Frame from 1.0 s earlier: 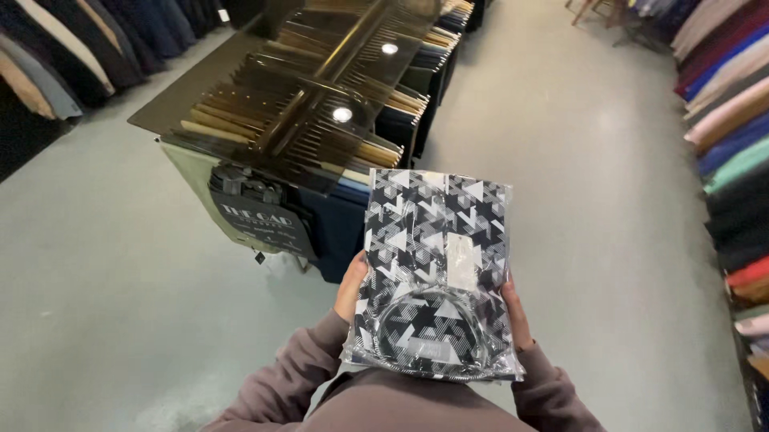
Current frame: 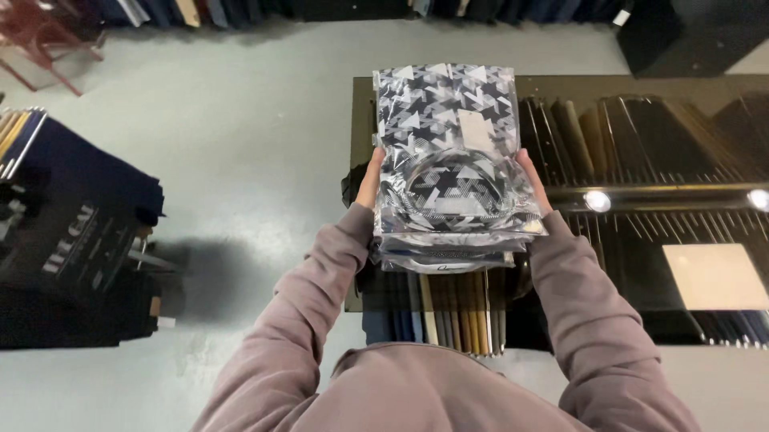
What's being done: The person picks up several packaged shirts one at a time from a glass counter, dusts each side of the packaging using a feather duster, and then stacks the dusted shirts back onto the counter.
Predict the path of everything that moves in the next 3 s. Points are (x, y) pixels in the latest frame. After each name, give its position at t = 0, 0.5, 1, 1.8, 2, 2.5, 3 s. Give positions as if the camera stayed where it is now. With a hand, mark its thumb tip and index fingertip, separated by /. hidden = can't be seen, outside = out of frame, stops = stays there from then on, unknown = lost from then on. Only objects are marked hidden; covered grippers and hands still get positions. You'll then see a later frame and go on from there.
left hand: (373, 149)/(380, 151) (353, 185)/(372, 178) (322, 411)/(327, 403) outside outside outside outside
right hand: (529, 173)/(496, 170) (541, 163)/(508, 154) unknown

